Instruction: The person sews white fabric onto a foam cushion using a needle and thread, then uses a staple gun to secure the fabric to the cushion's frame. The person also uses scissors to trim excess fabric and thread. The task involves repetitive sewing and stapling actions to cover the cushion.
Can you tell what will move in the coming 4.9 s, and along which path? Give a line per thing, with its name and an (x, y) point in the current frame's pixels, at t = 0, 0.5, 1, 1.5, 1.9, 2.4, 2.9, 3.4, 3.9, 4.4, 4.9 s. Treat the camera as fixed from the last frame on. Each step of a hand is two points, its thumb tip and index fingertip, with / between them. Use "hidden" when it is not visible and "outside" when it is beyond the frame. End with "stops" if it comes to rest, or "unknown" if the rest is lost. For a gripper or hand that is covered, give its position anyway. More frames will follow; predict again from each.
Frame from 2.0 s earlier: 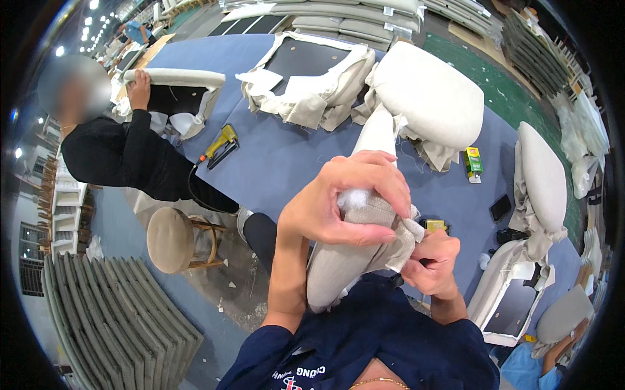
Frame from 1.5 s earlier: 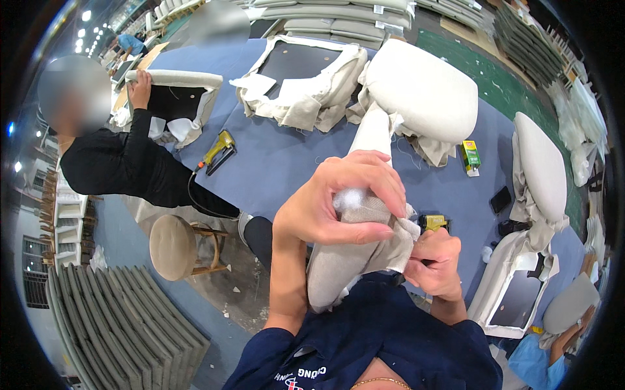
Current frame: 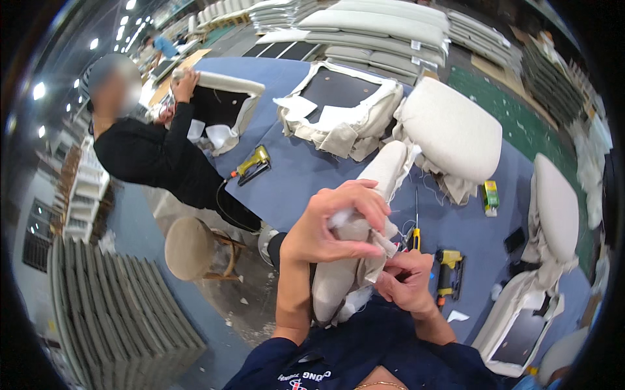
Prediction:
beige fabric-covered seat cushion: (356, 234) (356, 235) (372, 268) (372, 268) (372, 268) (372, 268) (372, 268) (372, 268) (340, 250) (333, 232) (360, 214)
long thin metal needle: hidden hidden hidden (363, 164) (363, 164) (401, 138) (370, 155) (419, 117) (352, 76) (337, 84) (363, 130)
wad of white stuffing: (341, 217) (342, 218) (341, 187) (339, 164) (346, 174) (369, 177) (359, 190) (380, 176) (356, 188) (331, 200) (306, 212)
left hand: (380, 253)/(378, 228) (377, 256)/(379, 224) (327, 196)/(353, 197) (337, 170)/(342, 152) (348, 176)/(347, 166) (357, 180)/(368, 201) (368, 183)/(378, 194) (374, 185)/(380, 213) (350, 259)/(351, 258) (366, 212)/(357, 207) (315, 194)/(313, 192)
right hand: (371, 276)/(370, 271) (400, 285)/(398, 284) (366, 147)/(369, 156) (348, 184)/(351, 175) (349, 180)/(364, 182) (363, 151)/(386, 169) (352, 171)/(376, 190) (390, 125)/(403, 154) (339, 92)/(354, 110) (324, 100)/(338, 111) (563, 201)/(553, 193)

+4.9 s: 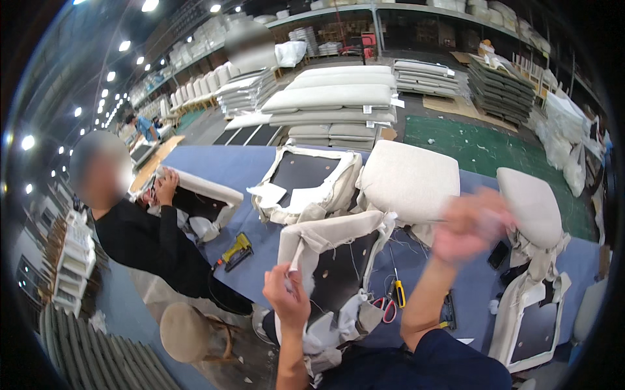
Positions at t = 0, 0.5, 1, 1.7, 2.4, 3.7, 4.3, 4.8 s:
beige fabric-covered seat cushion: (334, 278) (325, 277) (332, 278) (330, 277) (335, 273) (351, 308) (372, 294) (369, 296)
long thin metal needle: (326, 210) (359, 260) (341, 273) (394, 299) (339, 292) hidden hidden hidden
wad of white stuffing: (289, 284) (279, 281) (284, 288) (282, 292) (298, 297) hidden hidden hidden
left hand: (294, 268)/(292, 267) (289, 259)/(290, 262) (293, 267)/(295, 268) (291, 270)/(292, 271) (306, 273)/(300, 275) (385, 274)/(383, 247) (411, 283)/(405, 260) (401, 294)/(398, 272)
right hand: (501, 212)/(488, 211) (322, 268)/(317, 260) (309, 274)/(309, 269) (391, 305)/(392, 305) (358, 310)/(350, 298) (382, 309)/(379, 309) (399, 312)/(396, 310) (392, 319)/(394, 319)

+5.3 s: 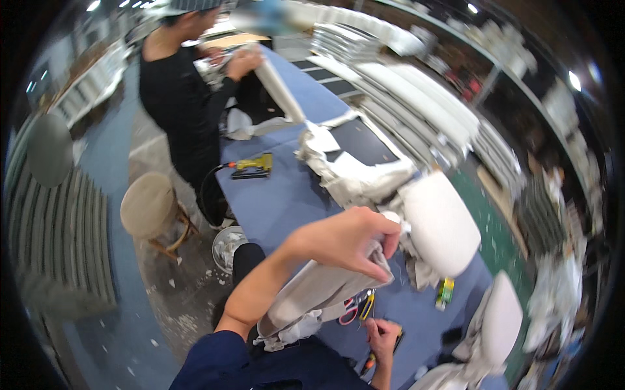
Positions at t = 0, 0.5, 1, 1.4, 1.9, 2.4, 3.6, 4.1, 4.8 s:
beige fabric-covered seat cushion: (327, 283) (307, 291) (333, 309) (353, 312) (337, 293) (343, 266) (358, 260) (351, 261) (360, 234)
wad of white stuffing: hidden hidden hidden (400, 266) (395, 245) hidden hidden hidden hidden
left hand: (380, 279)/(379, 253) (384, 280)/(380, 266) (388, 289)/(409, 274) (386, 277)/(402, 251) (289, 326)/(275, 297) (315, 283)/(324, 249) (309, 300)/(309, 254) (340, 277)/(337, 240) (420, 195)/(401, 207)
right hand: (368, 319)/(363, 326) (410, 287)/(416, 282) (420, 267)/(400, 253) (402, 261)/(399, 261) (401, 240)/(391, 246) (429, 239)/(418, 240) (401, 287)/(397, 288) (409, 270)/(407, 271) (408, 216)/(405, 213)

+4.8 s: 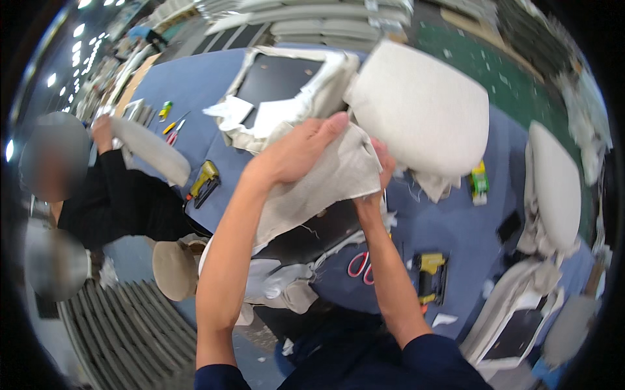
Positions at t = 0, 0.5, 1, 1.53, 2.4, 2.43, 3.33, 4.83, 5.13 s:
beige fabric-covered seat cushion: (298, 214) (354, 205) (334, 221) (325, 228) (313, 229) (313, 228) (315, 237) (293, 250) (298, 234)
yellow and black staple gun: (431, 276) (431, 276) (428, 274) (440, 201) (418, 222) (415, 223) (387, 233) (390, 224) (394, 236)
left hand: (343, 116)/(339, 140) (364, 141)/(363, 112) (377, 155)/(374, 114) (370, 155)/(374, 117) (354, 129)/(350, 127) (352, 134)/(347, 127) (334, 183)/(365, 132) (336, 198)/(353, 147) (330, 160)/(339, 145)
right hand: (360, 144)/(358, 137) (402, 178)/(403, 161) (420, 273)/(438, 264) (407, 203)/(420, 181) (387, 217)/(397, 199) (384, 216)/(394, 198) (360, 228)/(370, 217) (374, 224)/(385, 212) (375, 227)/(383, 220)

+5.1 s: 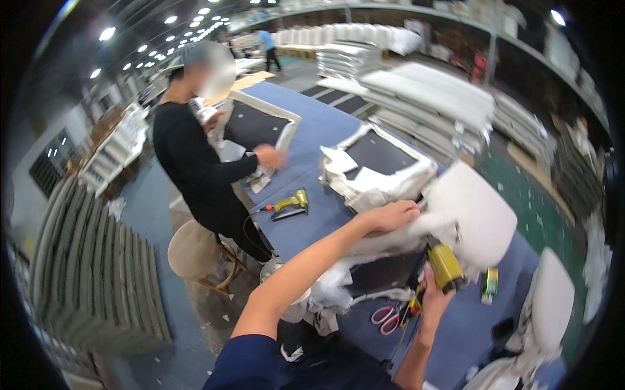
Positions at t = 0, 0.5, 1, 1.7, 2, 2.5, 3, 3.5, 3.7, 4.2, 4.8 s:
beige fabric-covered seat cushion: (369, 263) (370, 258) (369, 264) (366, 267) (367, 266) (369, 265) (375, 262) (379, 267) (382, 274) (388, 300) (387, 317)
yellow and black staple gun: (443, 266) (432, 269) (419, 277) (416, 279) (406, 285) (408, 292) (392, 291) (407, 311) (436, 330) (435, 350) (435, 350)
left hand: (415, 220)/(419, 216) (403, 237)/(423, 213) (396, 245)/(414, 218) (388, 242)/(411, 218) (375, 247)/(411, 222) (386, 236)/(387, 229) (361, 257)/(390, 229) (342, 281)/(351, 243) (331, 295)/(329, 263) (330, 327)/(323, 290) (311, 303)/(322, 308)
right hand: (427, 267)/(432, 267) (413, 267)/(417, 263) (399, 275)/(403, 274) (395, 276)/(402, 270) (386, 283)/(390, 279) (389, 287)/(394, 284) (370, 290)/(376, 285) (391, 312)/(396, 307) (427, 335)/(434, 330) (478, 297)/(480, 292) (494, 278)/(487, 269)

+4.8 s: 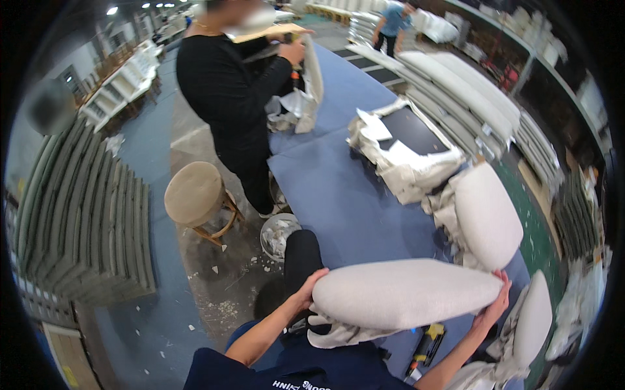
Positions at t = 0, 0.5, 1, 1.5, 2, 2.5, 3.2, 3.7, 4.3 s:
beige fabric-covered seat cushion: (402, 296) (395, 287) (342, 249) (342, 247) (334, 251) (340, 248) stops
long thin metal needle: (418, 311) (418, 311) (418, 311) (418, 311) (418, 311) (418, 311) (418, 311) (416, 316) (418, 240)
left hand: (326, 269)/(336, 275) (317, 270)/(323, 272) (298, 296)/(288, 286) (324, 280)/(324, 261) (350, 274)/(371, 264) (362, 261)/(383, 258) stops
right hand: (509, 282)/(502, 271) (509, 278)/(498, 264) (397, 254)/(408, 245) (385, 278)/(397, 271) (379, 290)/(394, 285) (393, 251)/(396, 251) (421, 261)/(421, 261) (416, 319)/(419, 318) (413, 239)/(410, 237)

